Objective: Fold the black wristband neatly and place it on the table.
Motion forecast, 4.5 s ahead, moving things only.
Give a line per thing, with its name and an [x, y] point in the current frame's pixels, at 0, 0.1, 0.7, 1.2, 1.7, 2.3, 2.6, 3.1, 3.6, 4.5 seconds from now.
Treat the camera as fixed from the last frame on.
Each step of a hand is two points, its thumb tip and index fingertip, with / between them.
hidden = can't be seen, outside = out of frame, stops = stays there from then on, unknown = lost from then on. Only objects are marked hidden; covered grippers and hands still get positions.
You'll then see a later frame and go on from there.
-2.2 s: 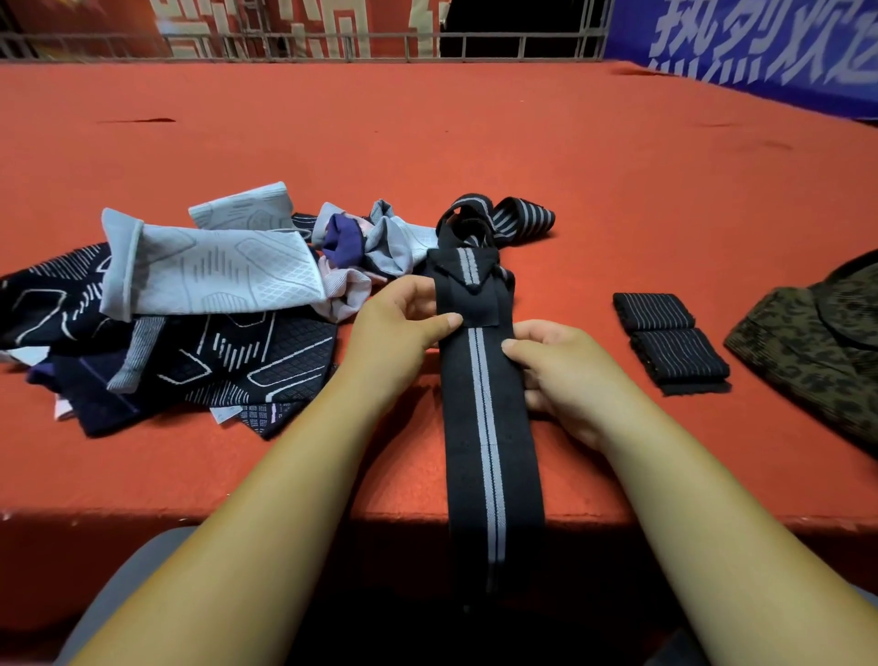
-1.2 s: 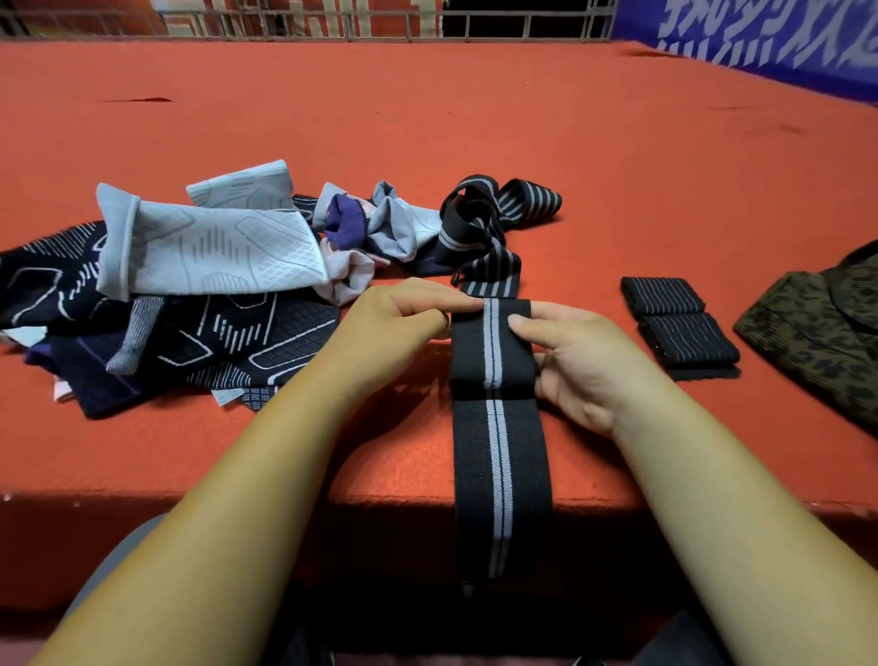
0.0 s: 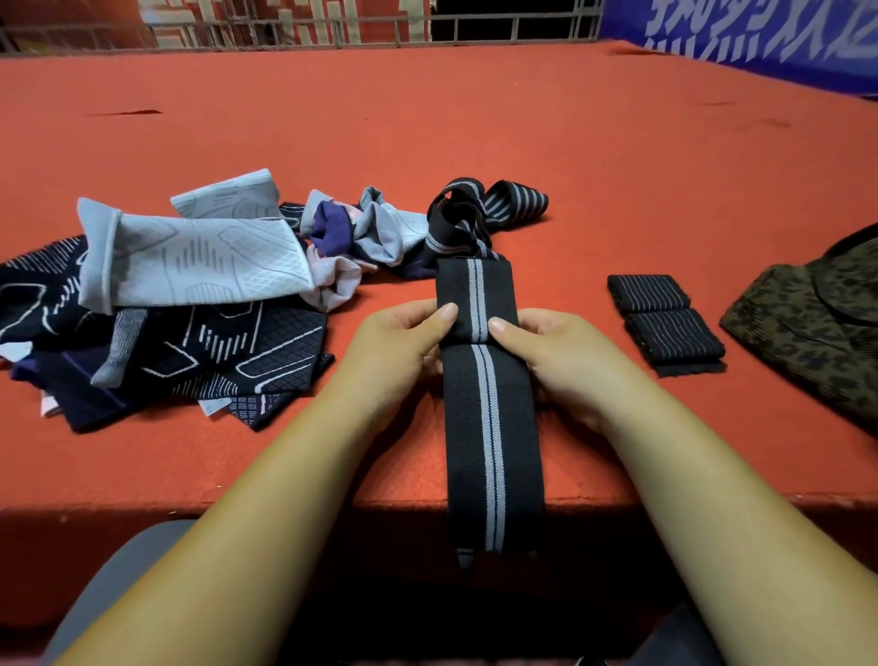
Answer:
black wrist wrap with double grey center stripe: [486, 378] [486, 377] [487, 383] [496, 375] [487, 360] [474, 323] [487, 325] [491, 330] [524, 329] [676, 316]
left hand: [452, 313]/[471, 315] [453, 320]/[471, 311] [434, 348]/[460, 309] [456, 320]/[484, 317] [466, 337]/[474, 312] [443, 338]/[447, 291] [447, 338]/[463, 289] [469, 339]/[467, 321] [508, 348]/[521, 316] [694, 345]/[646, 328]
right hand: [491, 323]/[480, 337] [490, 323]/[479, 333] [505, 301]/[476, 312] [506, 326]/[499, 287] [491, 312]/[506, 286] [501, 303]/[482, 316] [526, 283]/[491, 302] [514, 336]/[500, 293] [555, 338]/[516, 320] [693, 329]/[701, 301]

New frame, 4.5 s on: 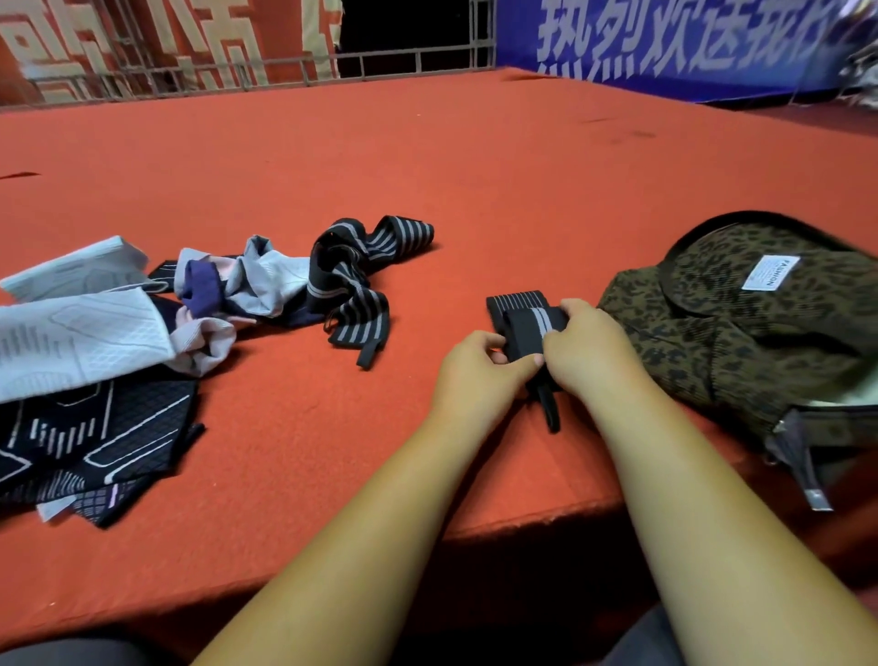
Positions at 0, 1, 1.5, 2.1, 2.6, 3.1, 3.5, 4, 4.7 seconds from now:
black wrist wrap with four grey stripes: [357, 310] [359, 312] [383, 374] [397, 356] [390, 399] [396, 410] [388, 421] [378, 418] [372, 418]
black wrist wrap with double grey center stripe: [333, 269] [352, 253] [382, 296] [296, 315] [355, 307] [349, 305] [349, 312] [331, 312] [335, 313]
black wrist wrap with four grey stripes: [397, 238] [397, 237] [383, 257] [390, 268] stops
left hand: [547, 359]/[514, 347] [366, 356]/[367, 331] [346, 342]/[318, 340] [191, 347]/[206, 325] [350, 371]/[356, 337] [351, 365]/[373, 335] [324, 369]/[351, 368] [323, 378]/[358, 369] [322, 373]/[346, 364]
right hand: [553, 343]/[561, 314] [407, 322]/[393, 338] [362, 342]/[364, 364] [410, 347]/[407, 346] [388, 385]/[382, 383] [392, 364]/[388, 359] [399, 349]/[393, 338] [382, 371]/[366, 346] [387, 376]/[393, 393]

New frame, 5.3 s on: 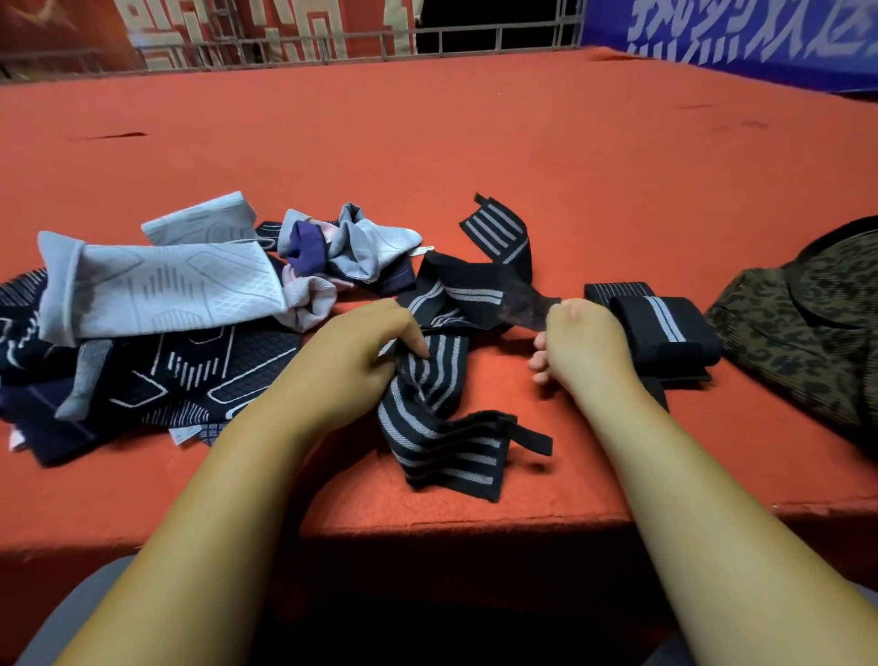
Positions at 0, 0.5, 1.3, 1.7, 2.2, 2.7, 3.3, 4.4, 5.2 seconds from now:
black wrist wrap with four grey stripes: [432, 416] [468, 424] [519, 414] [525, 380] [513, 329] [470, 378] [514, 403] [505, 407] [500, 408]
black wrist wrap with double grey center stripe: [450, 295] [446, 295] [382, 354] [393, 322] [393, 299] stops
black wrist wrap with four grey stripes: [505, 247] [505, 270] [440, 266] [427, 276] [433, 250] stops
left hand: [380, 363]/[422, 353] [438, 362]/[441, 341] [339, 329]/[370, 294] [347, 311]/[329, 298] [486, 350]/[500, 347] [460, 382]/[457, 345] [473, 294]/[461, 317] [422, 314]/[449, 274] [418, 307]/[455, 261]
right hand: [560, 323]/[538, 331] [459, 357]/[455, 367] [527, 374]/[507, 373] [534, 330]/[506, 303] [547, 295]/[528, 272] [536, 311]/[526, 311] [539, 274]/[538, 314] [505, 351]/[453, 323] [487, 339]/[458, 335]

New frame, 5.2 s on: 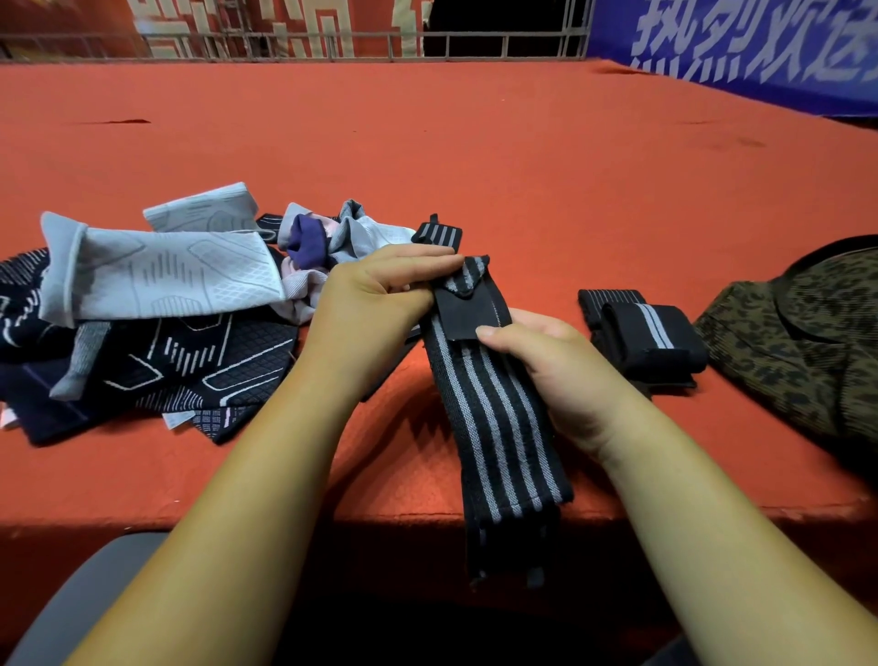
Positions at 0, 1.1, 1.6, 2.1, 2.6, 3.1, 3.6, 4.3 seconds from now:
black wrist wrap with four grey stripes: [491, 405] [496, 403] [493, 404] [494, 397] [498, 410] [501, 399] [506, 390] [493, 394]
left hand: [416, 303]/[453, 260] [452, 319]/[455, 309] [463, 309]/[457, 297] [458, 330]/[457, 303] [439, 330]/[455, 311] [443, 301]/[461, 284] [498, 310]/[496, 311] [454, 342]/[476, 311]
right hand: [481, 337]/[454, 332] [491, 330]/[479, 322] [486, 312]/[469, 322] [497, 310]/[488, 349] [514, 320]/[485, 331] [504, 324]/[485, 314] [516, 310]/[506, 284] [562, 272]/[478, 324]

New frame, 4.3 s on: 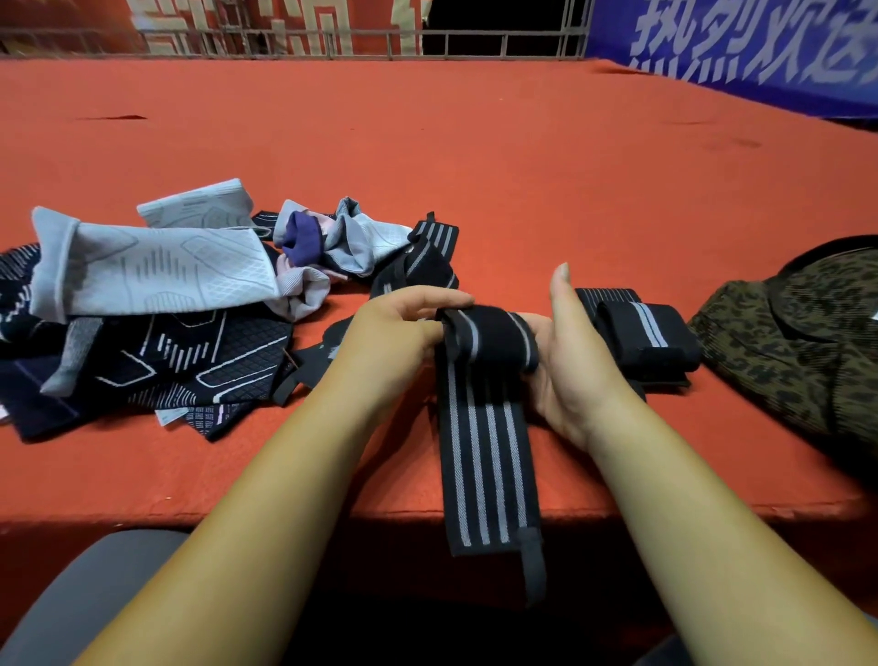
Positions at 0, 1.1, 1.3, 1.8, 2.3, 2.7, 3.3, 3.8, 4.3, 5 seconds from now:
black wrist wrap with four grey stripes: [487, 391] [469, 342] [485, 336] [510, 303] [546, 286] [537, 294] [534, 303] stops
black wrist wrap with double grey center stripe: [333, 346] [333, 346] [333, 346] [333, 346] [333, 346] [333, 346] [331, 307] [302, 299] [206, 254] [127, 220]
black wrist wrap with four grey stripes: [425, 260] [425, 260] [425, 260] [425, 260] [425, 260] [425, 260] [425, 260] [377, 257] [374, 295] [420, 282]
left hand: [448, 339]/[470, 308] [450, 337]/[459, 307] [437, 340]/[466, 305] [491, 326]/[490, 291] [523, 309]/[509, 294] [472, 315]/[470, 294] [344, 317]/[353, 298] [354, 342]/[368, 313] [287, 293]/[304, 293] [282, 248]/[279, 227]
right hand: [556, 269]/[473, 321] [509, 302]/[479, 340] [539, 284]/[481, 331] [524, 300]/[528, 285] [559, 312]/[553, 303] [555, 311]/[556, 291] [418, 325]/[405, 302] [408, 331]/[409, 316] [431, 343]/[410, 331] [451, 329]/[443, 306]

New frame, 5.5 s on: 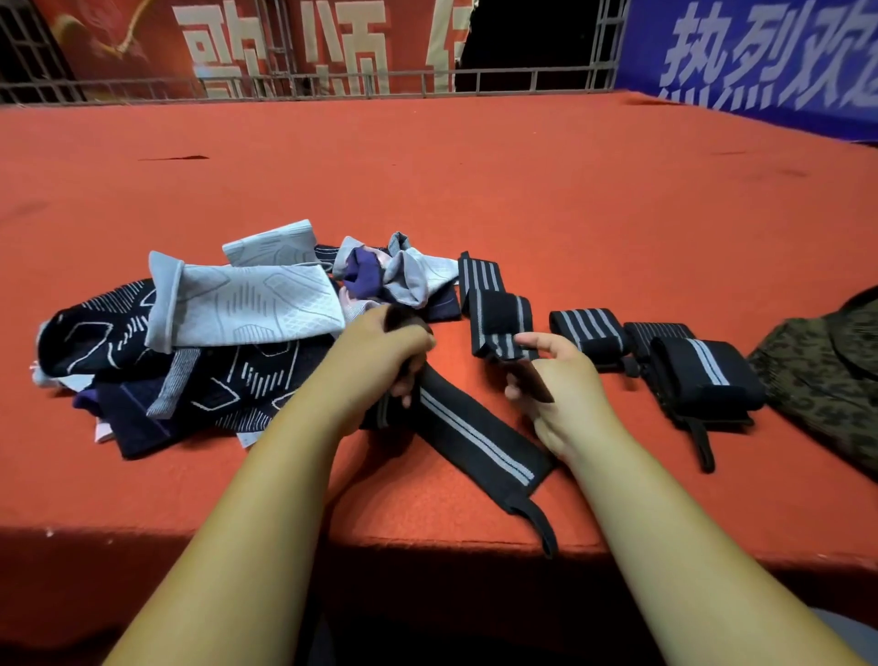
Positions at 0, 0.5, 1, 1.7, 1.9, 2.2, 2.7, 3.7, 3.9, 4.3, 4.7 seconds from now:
black wrist wrap with double grey center stripe: [446, 415] [416, 393] [421, 374] [432, 376] [431, 376] [440, 377] [443, 375] [415, 367] [416, 400] [409, 404] [407, 424]
left hand: [429, 340]/[420, 345] [414, 320]/[433, 335] [407, 278]/[410, 279] [413, 336]/[428, 307] [408, 342]/[431, 311] [408, 353]/[437, 323] [394, 360]/[440, 322] [391, 289]/[401, 293] [392, 291]/[403, 302] [403, 316]/[409, 326] [408, 304]/[417, 328]
right hand: [531, 384]/[516, 341] [531, 363]/[512, 316] [435, 357]/[451, 384] [473, 321]/[438, 314] [473, 312]/[438, 305] [480, 315]/[444, 307] [464, 339]/[443, 304] [405, 388]/[387, 407] [394, 412]/[375, 427] [423, 344]/[405, 381] [431, 358]/[428, 379]

